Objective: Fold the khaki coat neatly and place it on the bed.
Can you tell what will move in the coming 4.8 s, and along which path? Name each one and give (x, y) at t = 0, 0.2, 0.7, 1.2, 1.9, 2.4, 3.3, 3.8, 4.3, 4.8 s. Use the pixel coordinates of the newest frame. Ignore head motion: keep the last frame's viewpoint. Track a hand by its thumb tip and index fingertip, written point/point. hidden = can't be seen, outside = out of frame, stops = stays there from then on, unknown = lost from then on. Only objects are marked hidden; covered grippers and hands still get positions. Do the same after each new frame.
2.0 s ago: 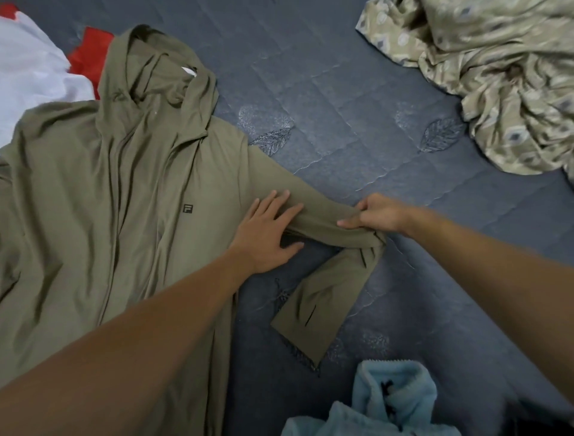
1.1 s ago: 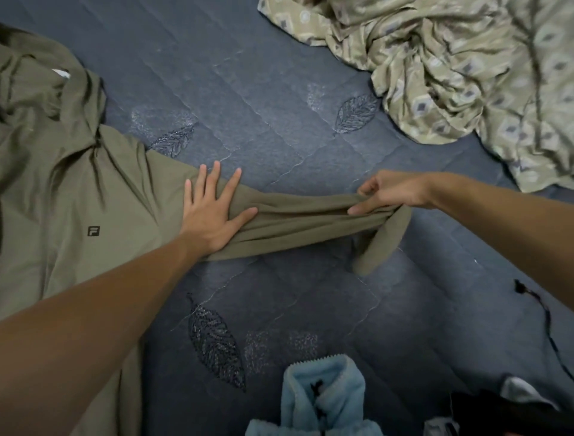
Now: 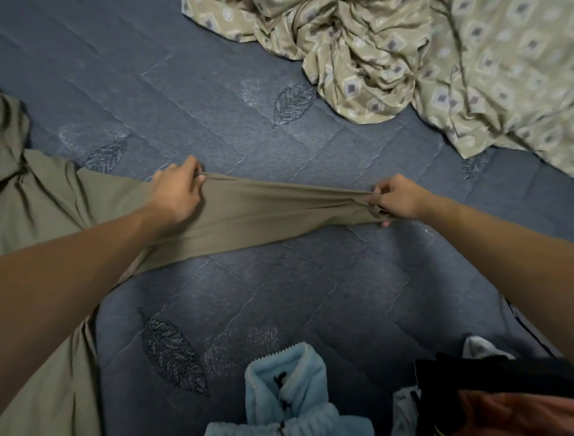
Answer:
khaki hooded coat: (54, 220) (70, 228) (90, 256) (16, 280) outside outside outside outside outside outside
left hand: (198, 175)/(196, 175) (230, 183)/(223, 171) (298, 232)/(292, 195) (241, 260)/(252, 237) outside outside outside outside outside outside
right hand: (369, 198)/(378, 205) (373, 183)/(382, 175) (364, 219)/(378, 190) (413, 215)/(413, 218) (78, 268)/(92, 227) outside outside outside outside outside

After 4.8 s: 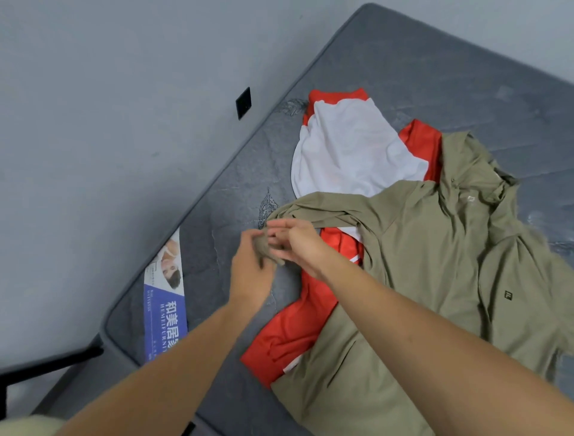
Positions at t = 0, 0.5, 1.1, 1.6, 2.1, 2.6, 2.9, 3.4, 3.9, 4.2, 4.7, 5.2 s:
khaki hooded coat: (430, 288) (409, 252) (398, 220) (425, 255) (448, 257) (453, 285) (437, 283) (447, 274) (433, 282) (435, 281) (437, 283) (458, 278)
left hand: (267, 258)/(264, 236) (224, 210)/(211, 201) (207, 174)/(201, 156) (303, 194)/(302, 189) (362, 197)/(367, 187) (468, 202)/(457, 184) (458, 205)/(446, 179) (456, 169)/(453, 175) (458, 163)/(443, 159) (450, 155)/(452, 149) (462, 146)/(464, 145) (490, 163)/(503, 152)
right hand: (278, 241)/(267, 228) (272, 221)/(268, 208) (274, 176)/(276, 169) (324, 207)/(329, 199) (372, 203)/(373, 194) (512, 242)/(516, 225) (495, 222)/(507, 220) (530, 210)/(523, 208) (503, 181)/(507, 192) (539, 190)/(531, 186) (538, 184)/(527, 191) (556, 199)/(572, 201)

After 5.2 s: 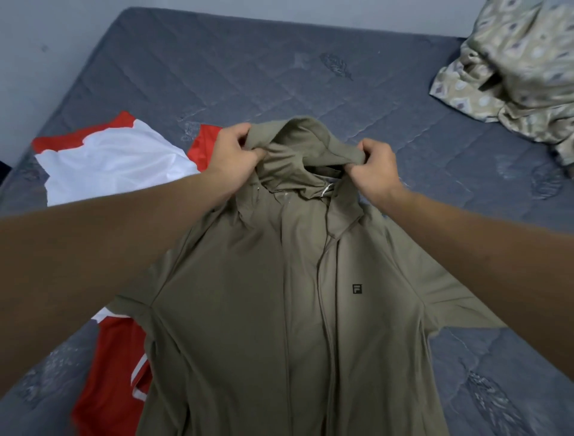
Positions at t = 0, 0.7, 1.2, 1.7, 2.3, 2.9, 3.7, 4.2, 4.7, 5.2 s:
khaki hooded coat: (287, 310) (293, 359) (293, 358) (287, 360) (227, 344) (152, 278) (138, 324) (127, 323) (243, 371) (335, 373)
left hand: (263, 156)/(269, 138) (266, 244)/(270, 229) (302, 253)/(300, 220) (255, 263)/(254, 228) (1, 324)/outside outside outside outside (133, 306)/(150, 254) (344, 277)/(356, 250)
right hand: (351, 168)/(361, 165) (358, 257)/(360, 251) (321, 241)/(322, 217) (304, 249)/(306, 213) (31, 338)/(28, 291) outside outside outside (184, 253)/(184, 239) (421, 278)/(414, 258)

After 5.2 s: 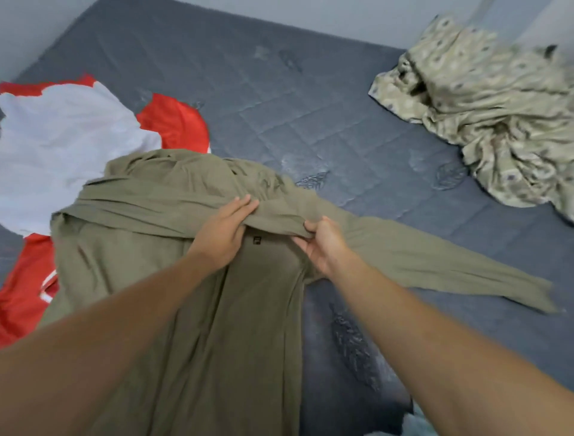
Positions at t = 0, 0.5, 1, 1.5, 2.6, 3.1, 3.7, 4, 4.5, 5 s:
khaki hooded coat: (215, 297) (224, 268) (300, 254) (342, 262) (272, 294) (258, 286) (263, 283) (255, 304) (240, 296) (237, 329)
left hand: (239, 224)/(254, 203) (330, 246)/(344, 230) (434, 271)/(438, 258) (513, 304)/(511, 284) (289, 210)/(287, 191) (265, 188)/(257, 175) (272, 217)/(275, 191) (257, 248)/(260, 223) (204, 362)/(210, 319) (128, 430)/(127, 417)
right hand: (303, 231)/(302, 215) (375, 229)/(376, 230) (473, 258)/(470, 263) (556, 293)/(558, 300) (314, 228)/(316, 208) (292, 196)/(297, 203) (275, 227)/(281, 204) (268, 245)/(274, 219) (218, 354)/(229, 313) (191, 405)/(193, 399)

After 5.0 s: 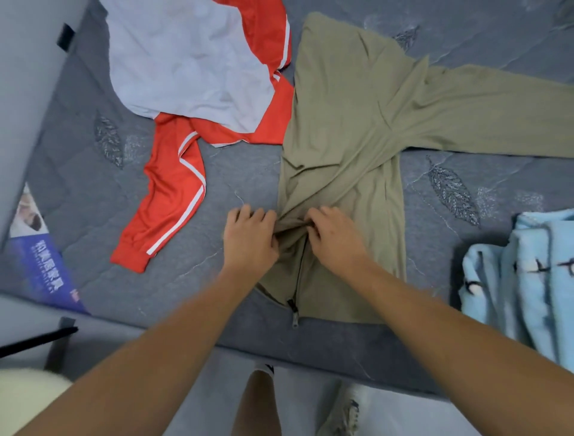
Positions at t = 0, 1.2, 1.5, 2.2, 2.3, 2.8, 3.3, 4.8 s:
khaki hooded coat: (345, 166) (357, 176) (359, 182) (358, 179) (355, 177) (358, 172) (357, 145) (414, 117)
left hand: (267, 244)/(266, 234) (297, 277)/(291, 279) (287, 298)/(276, 298) (364, 201)/(360, 171) (368, 195)/(365, 167) (398, 174)/(397, 146) (467, 124)/(460, 104) outside
right hand: (312, 229)/(312, 225) (386, 286)/(397, 285) (397, 318)/(407, 294) (370, 172)/(390, 165) (374, 167)/(387, 166) (413, 140)/(420, 117) (498, 119)/(502, 99) outside/(570, 81)

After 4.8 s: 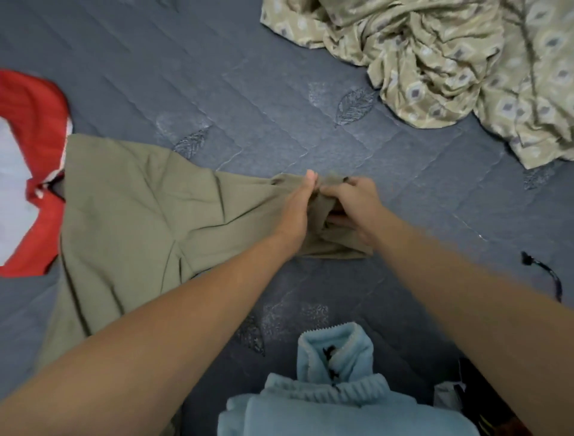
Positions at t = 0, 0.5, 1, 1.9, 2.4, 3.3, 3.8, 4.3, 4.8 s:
khaki hooded coat: (139, 261) (123, 270) (125, 263) (100, 259) (108, 286) (94, 334) (43, 402) outside (67, 345)
left hand: (313, 173)/(333, 186) (225, 205)/(225, 203) (233, 236)/(228, 201) (173, 187)/(176, 190) (64, 217)/(50, 179) outside/(23, 416) outside outside outside/(0, 359)
right hand: (319, 189)/(323, 193) (276, 203)/(276, 187) (276, 221)/(286, 194) (175, 203)/(155, 192) (129, 230)/(131, 195) outside/(165, 402) outside outside (130, 365)/(141, 357)

